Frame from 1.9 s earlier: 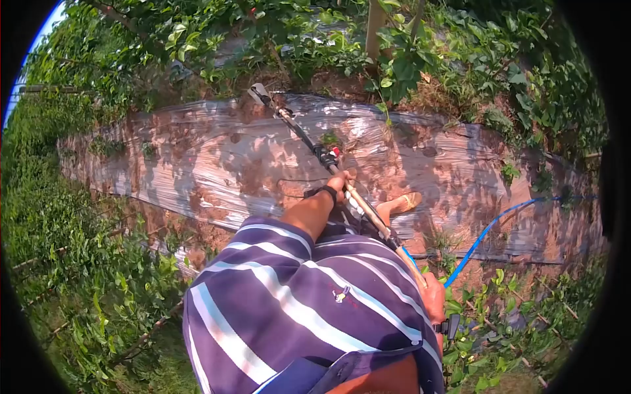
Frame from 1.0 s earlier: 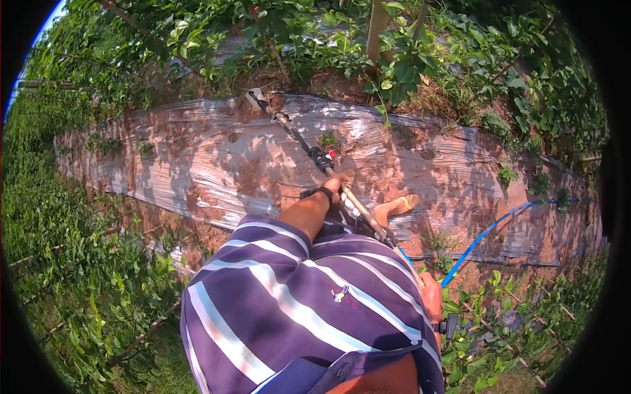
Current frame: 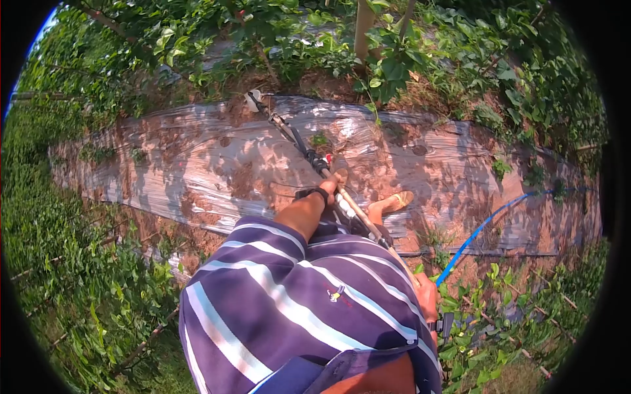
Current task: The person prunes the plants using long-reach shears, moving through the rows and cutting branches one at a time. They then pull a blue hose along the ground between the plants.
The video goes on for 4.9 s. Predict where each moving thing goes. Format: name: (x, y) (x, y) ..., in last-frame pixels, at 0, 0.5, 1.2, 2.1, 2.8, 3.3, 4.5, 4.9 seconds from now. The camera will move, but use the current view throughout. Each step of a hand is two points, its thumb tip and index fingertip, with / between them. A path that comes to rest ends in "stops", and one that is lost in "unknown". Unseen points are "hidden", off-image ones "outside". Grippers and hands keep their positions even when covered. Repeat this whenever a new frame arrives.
long pole tool with red valve: (334, 187) (350, 195) (350, 192) (344, 193) (341, 195) (340, 193) (337, 178) (348, 185)
blue hose: (480, 229) (504, 238) (515, 237) (530, 245) (526, 246) (524, 245) (481, 232) (499, 224)
left hand: (340, 177)/(342, 181) (339, 174)/(338, 178) (335, 167)/(334, 171) (334, 168)/(336, 171) (330, 170)/(331, 172) (329, 166)/(331, 168) (371, 268)/(370, 268) (374, 266)/(374, 267)
right hand: (409, 280)/(415, 281) (416, 273)/(413, 283) (414, 277)/(419, 279) (405, 279)/(410, 280) (403, 281)/(409, 282) (402, 282)/(410, 284) (401, 269)/(409, 273) (403, 269)/(411, 273)

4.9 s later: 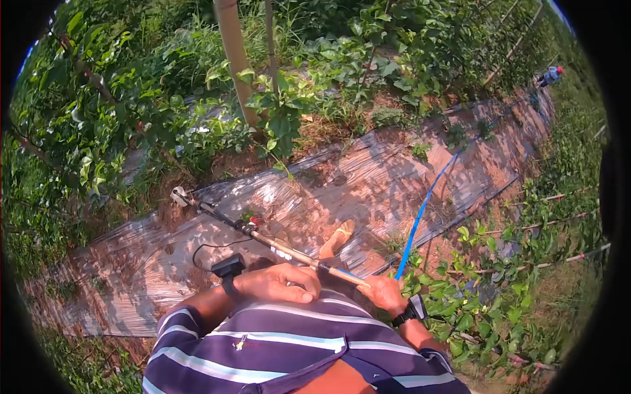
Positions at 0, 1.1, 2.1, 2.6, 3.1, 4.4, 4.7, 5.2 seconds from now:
long pole tool with red valve: (276, 245) (264, 242) (266, 245) (256, 247) (258, 251) (253, 246) (238, 253) (174, 267)
blue hose: (425, 202) (401, 211) (414, 203) (398, 208) (405, 217) (408, 199) (394, 201) (296, 248)
left hand: (308, 300)/(312, 300) (259, 227)/(260, 229) (262, 234)/(261, 238) (256, 234)/(255, 233) (261, 238)/(263, 236) (259, 243)/(257, 248) (243, 243)/(243, 245) (184, 255)/(187, 255)
right hand: (361, 288)/(371, 287) (361, 286)/(371, 290) (374, 284)/(383, 286) (357, 287)/(370, 283) (368, 292)/(376, 292) (369, 278)/(376, 278) (349, 279)/(360, 272) (251, 301)/(262, 300)

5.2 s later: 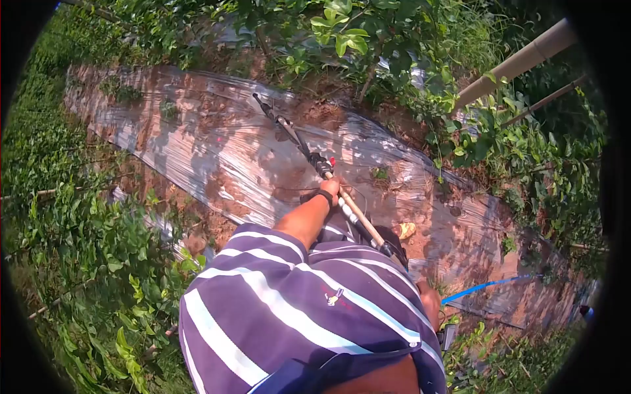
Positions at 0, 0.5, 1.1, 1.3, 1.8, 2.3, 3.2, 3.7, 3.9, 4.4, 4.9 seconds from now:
long pole tool with red valve: (337, 188) (298, 170) (266, 167) (246, 156) (221, 154) (224, 153) (217, 157) (217, 155) (219, 153) (209, 135) (224, 138)
blue hose: (488, 285) (455, 277) (404, 293) (355, 276) (334, 238) (345, 256) (346, 263) (339, 262) (329, 251) (280, 222) (294, 201)
left hand: (342, 179)/(342, 179) (311, 166)/(311, 169) (281, 157)/(280, 160) (262, 149)/(262, 153) (240, 141)/(241, 143) (234, 142)/(234, 146) (228, 137)/(225, 138) (225, 138)/(224, 140) (224, 137)/(225, 140) (225, 141)/(226, 143) (239, 129)/(241, 134)
right hand: (412, 287)/(418, 291) (368, 292)/(373, 291) (306, 278)/(313, 282) (258, 262)/(263, 269) (210, 235)/(216, 242) (214, 228)/(227, 237) (208, 228)/(219, 236) (204, 227)/(217, 235) (206, 225)/(217, 235) stops

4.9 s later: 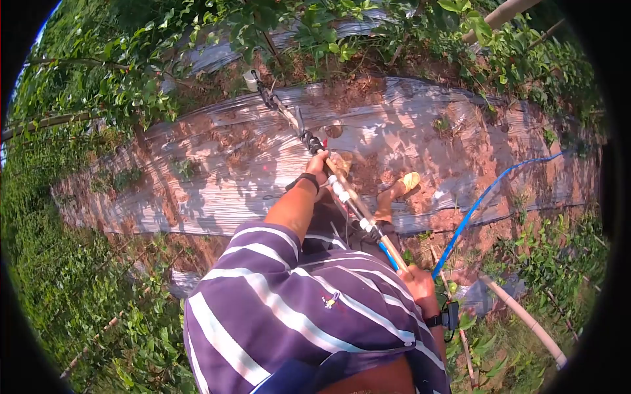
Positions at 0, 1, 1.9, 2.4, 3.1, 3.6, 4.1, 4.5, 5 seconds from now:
left hand: (325, 150)/(329, 153) (333, 158)/(332, 161) (326, 149)/(325, 150) (329, 155)/(328, 156) (340, 164)/(338, 168) (339, 180)/(331, 179) (333, 157)/(335, 161) (327, 153)/(333, 158) (323, 152)/(330, 156)
right hand: (401, 271)/(407, 276) (423, 266)/(427, 273) (408, 273)/(417, 263) (403, 273)/(412, 271) (418, 277)/(413, 279) (421, 270)/(418, 275) (417, 273)/(418, 272) (406, 277)/(414, 274) (400, 276)/(409, 276)

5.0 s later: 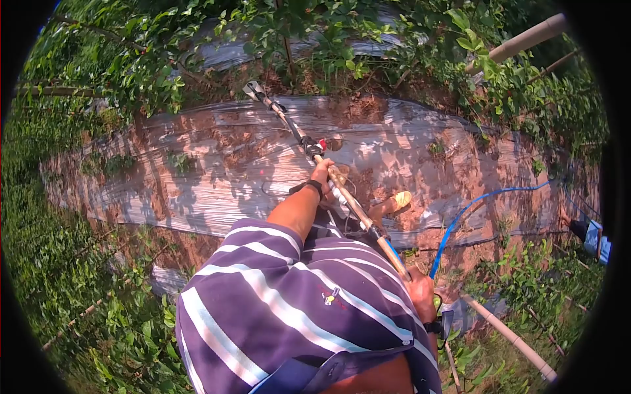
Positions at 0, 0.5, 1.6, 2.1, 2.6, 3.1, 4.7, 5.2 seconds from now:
long pole tool with red valve: (334, 178) (334, 178) (336, 183) (352, 190) (356, 197) (312, 193) (207, 170) (196, 166)
blue hose: (466, 207) (465, 201) (467, 205) (474, 207) (485, 217) (461, 216) (349, 204) (299, 187)
left hand: (331, 160)/(336, 165) (332, 161)/(338, 167) (335, 168)/(338, 173) (349, 179)/(344, 183) (351, 189)/(341, 187) (311, 175)/(312, 179) (209, 181)/(211, 184) (207, 166)/(210, 172)
right hand: (401, 276)/(408, 277) (401, 275)/(408, 274) (396, 281)/(405, 279) (415, 276)/(413, 280) (432, 280)/(430, 292) (399, 270)/(408, 269) (275, 244)/(294, 246) (249, 254)/(268, 260)

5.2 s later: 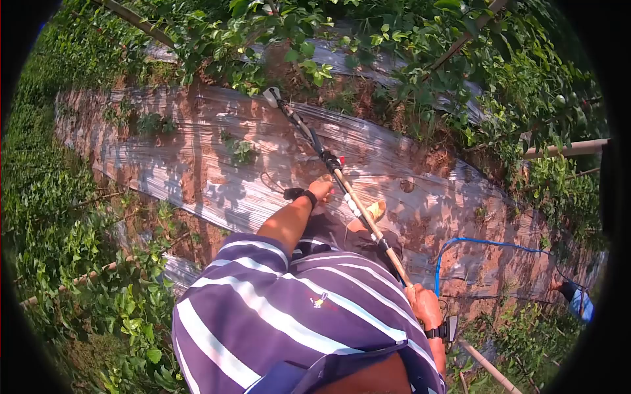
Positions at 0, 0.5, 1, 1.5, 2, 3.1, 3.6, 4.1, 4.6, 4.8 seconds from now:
long pole tool with red valve: (342, 181) (323, 178) (334, 184) (324, 185) (327, 179) (298, 175) (300, 173) (313, 177) (324, 181) (330, 184)
blue hose: (473, 240) (452, 221) (459, 226) (456, 241) (462, 222) (431, 228) (436, 229) (439, 218) (441, 222) (443, 226)
left hand: (332, 180)/(332, 187) (322, 164)/(329, 167) (334, 173)/(335, 174) (321, 173)/(318, 176) (327, 158)/(325, 163) (310, 156)/(308, 161) (310, 156)/(307, 159) (319, 161)/(318, 165) (324, 162)/(326, 167) (328, 167)/(327, 172)
right hand: (406, 290)/(415, 295) (379, 301)/(386, 308) (390, 296)/(387, 309) (393, 289)/(386, 301) (384, 291)/(392, 298) (347, 298)/(355, 306) (349, 298)/(357, 305) (362, 294)/(370, 301) (375, 290)/(379, 294) (380, 290)/(379, 298)

